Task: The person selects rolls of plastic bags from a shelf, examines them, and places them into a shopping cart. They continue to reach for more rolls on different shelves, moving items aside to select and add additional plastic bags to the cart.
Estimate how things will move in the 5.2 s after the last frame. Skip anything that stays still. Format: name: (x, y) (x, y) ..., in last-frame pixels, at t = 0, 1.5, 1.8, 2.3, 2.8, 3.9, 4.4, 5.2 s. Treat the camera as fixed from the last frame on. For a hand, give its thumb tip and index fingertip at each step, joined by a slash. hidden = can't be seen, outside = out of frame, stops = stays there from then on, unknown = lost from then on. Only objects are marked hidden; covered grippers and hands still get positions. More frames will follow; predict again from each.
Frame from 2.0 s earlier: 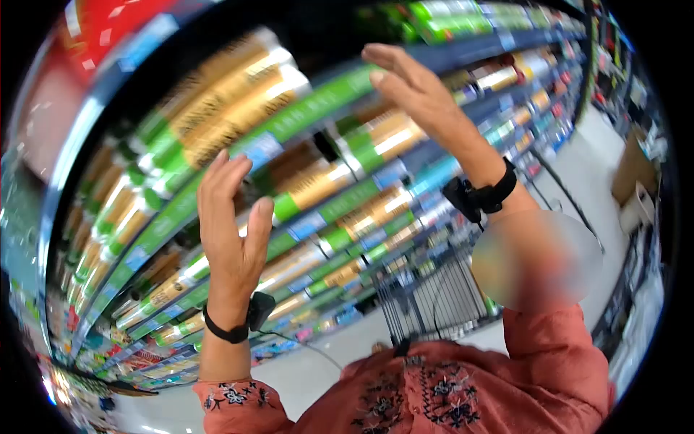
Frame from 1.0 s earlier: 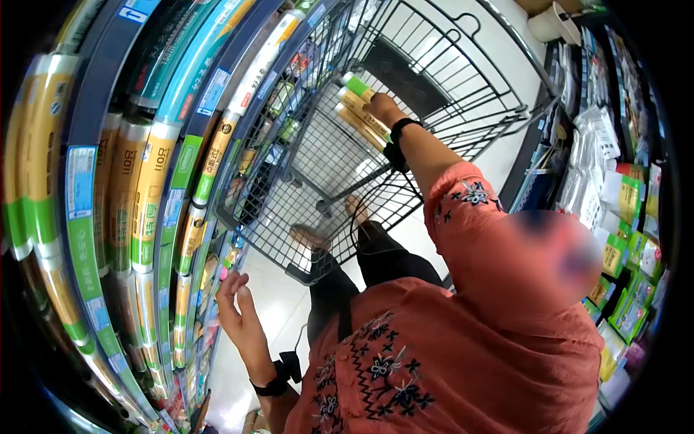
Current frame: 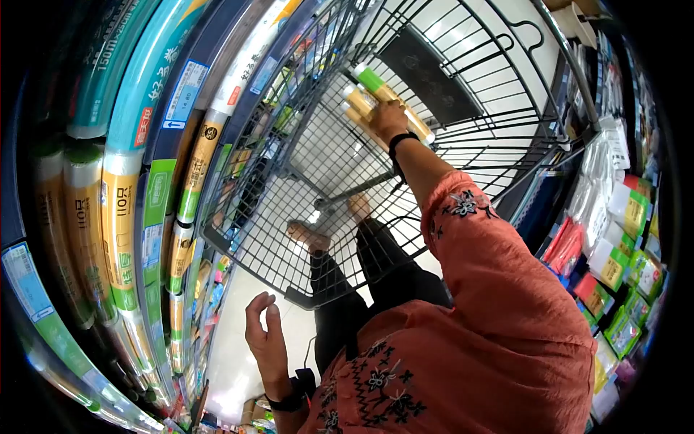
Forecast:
green and tan roll of plastic bags: (372, 113) outside outside outside outside outside outside outside
left hand: (271, 308)/(266, 296) outside outside outside outside outside outside outside

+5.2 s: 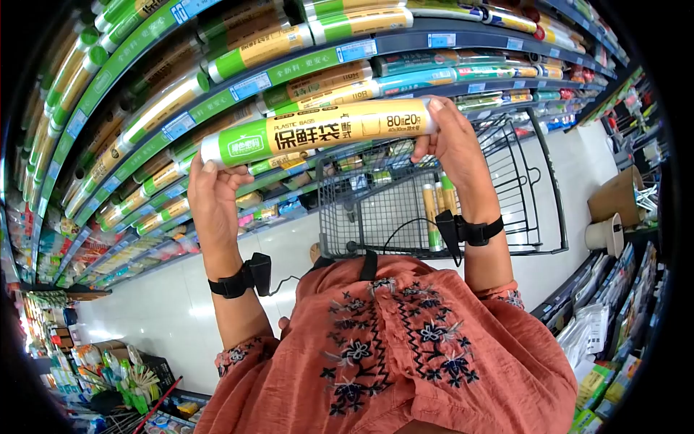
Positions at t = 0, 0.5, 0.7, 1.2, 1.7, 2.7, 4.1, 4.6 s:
green and tan roll of plastic bags: (320, 130) (293, 105) (257, 65) hidden hidden hidden hidden hidden
left hand: (206, 162)/(217, 140) (181, 155)/(183, 142) (139, 134)/(146, 122) unknown
right hand: (436, 102)/(417, 106) (419, 96)/(410, 84) (416, 42)/(401, 32) unknown

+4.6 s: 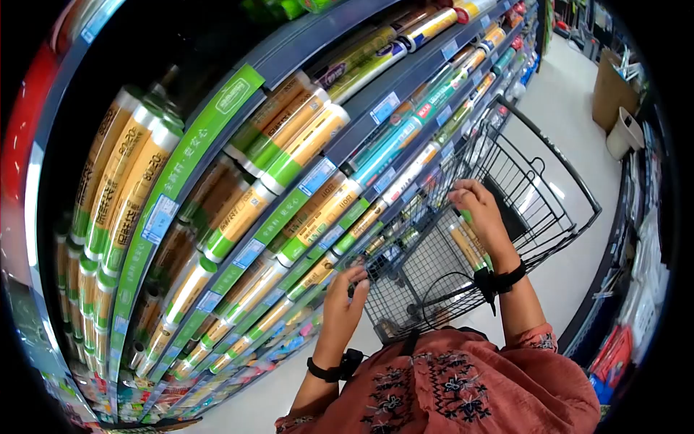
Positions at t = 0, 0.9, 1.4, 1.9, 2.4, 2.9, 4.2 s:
green and tan roll of plastic bags: (473, 225) (473, 225) (475, 231) (471, 231) (449, 199) (364, 263) (251, 324)
left hand: (366, 283)/(360, 270) (378, 284)/(377, 280) (391, 287)/(390, 284) (385, 293)/(384, 292) (370, 282)/(361, 269) (315, 345)/(287, 311) (199, 373)/(199, 356)
right hand: (463, 192)/(455, 188) (475, 219)/(482, 214) (477, 233)/(482, 229) (466, 236)/(477, 231) (450, 201)/(446, 198) (345, 305)/(342, 277) (299, 323)/(295, 292)

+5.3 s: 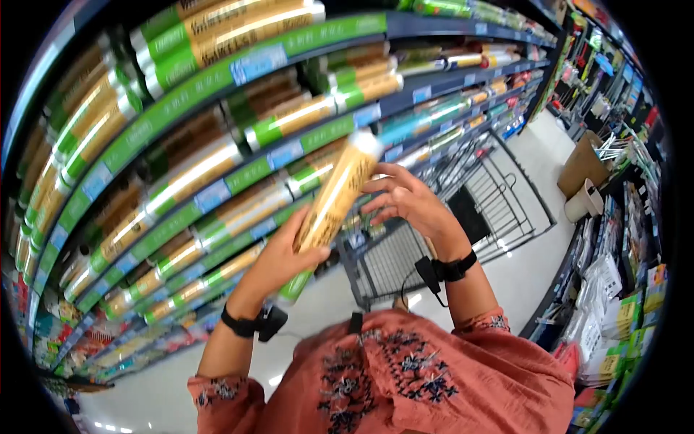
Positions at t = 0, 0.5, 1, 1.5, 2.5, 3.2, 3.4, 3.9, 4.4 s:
green and tan roll of plastic bags: (329, 215) (341, 172) (319, 159) (313, 163) (323, 149) (270, 105) (260, 79) outside outside
left hand: (331, 251)/(317, 205) (255, 211)/(250, 187) (220, 201)/(224, 198) (214, 206)/(219, 200) (216, 196)/(218, 186) (164, 166)/(167, 156) (150, 145)/(153, 135) (114, 32)/(115, 33) (128, 15)/(120, 17)
right hand: (393, 189)/(372, 167) (422, 136)/(406, 134) (406, 127)/(392, 122) (406, 127)/(390, 124) (422, 121)/(408, 123) (388, 72)/(369, 72) (382, 46)/(368, 47) outside outside

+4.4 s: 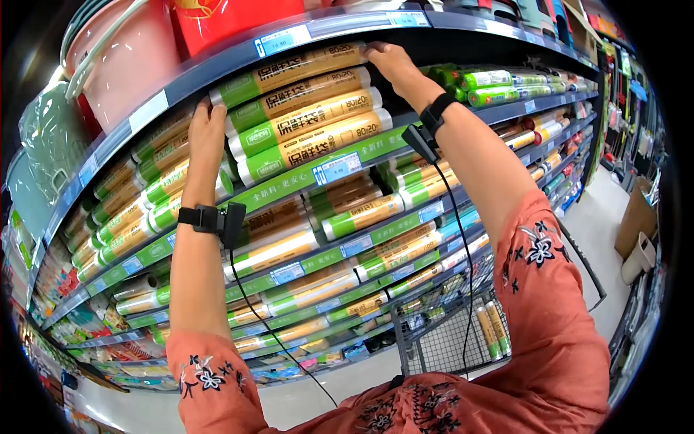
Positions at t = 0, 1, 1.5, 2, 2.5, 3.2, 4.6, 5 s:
green and tan roll of plastic bags: (291, 71) (306, 74) hidden hidden hidden hidden hidden hidden
green and tan roll of plastic bags: (488, 332) (488, 332) (488, 332) (488, 332) (488, 332) (485, 323) (466, 268) (405, 296)
left hand: (219, 104)/(211, 99) (305, 83)/(295, 76) (341, 99)/(321, 76) (416, 305)/(412, 292) (447, 305)/(443, 301) (453, 322)/(449, 320) (412, 314)/(396, 283) (322, 311)/(339, 304)
right hand: (359, 50)/(360, 49) (376, 73)/(377, 64) (415, 103)/(412, 94) (519, 238)/(517, 233) (508, 284)/(509, 283) (487, 324)/(486, 325) (476, 259)/(466, 257) (470, 253)/(457, 241)

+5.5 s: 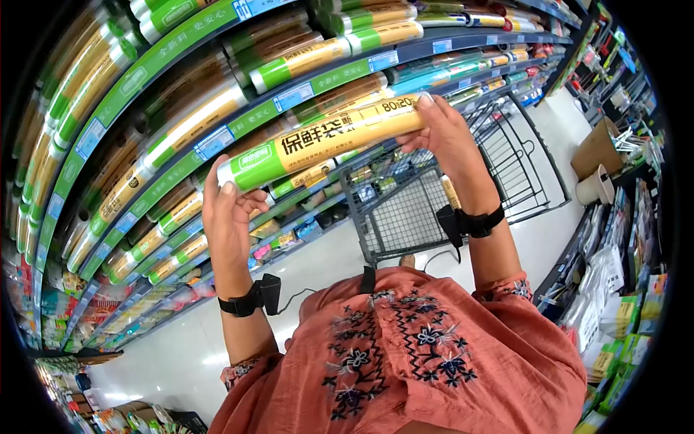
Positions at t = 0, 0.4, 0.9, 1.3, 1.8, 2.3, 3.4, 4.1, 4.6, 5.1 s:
green and tan roll of plastic bags: (323, 140) (330, 137) (316, 146) (311, 150) (318, 158) (325, 161) (465, 135) (480, 59) hidden outside
left hand: (227, 183)/(229, 158) (224, 179)/(223, 155) (211, 189)/(208, 164) (212, 193)/(211, 167) (216, 190)/(220, 171) (219, 190)/(226, 166) (326, 145)/(323, 140) (323, 88)/(285, 61) outside outside
right hand: (423, 98)/(407, 103) (434, 108)/(410, 101) (422, 119)/(400, 103) (418, 117)/(399, 106) (427, 119)/(407, 117) (436, 129)/(416, 125) (514, 119)/(490, 120) (517, 60)/(491, 54) outside outside

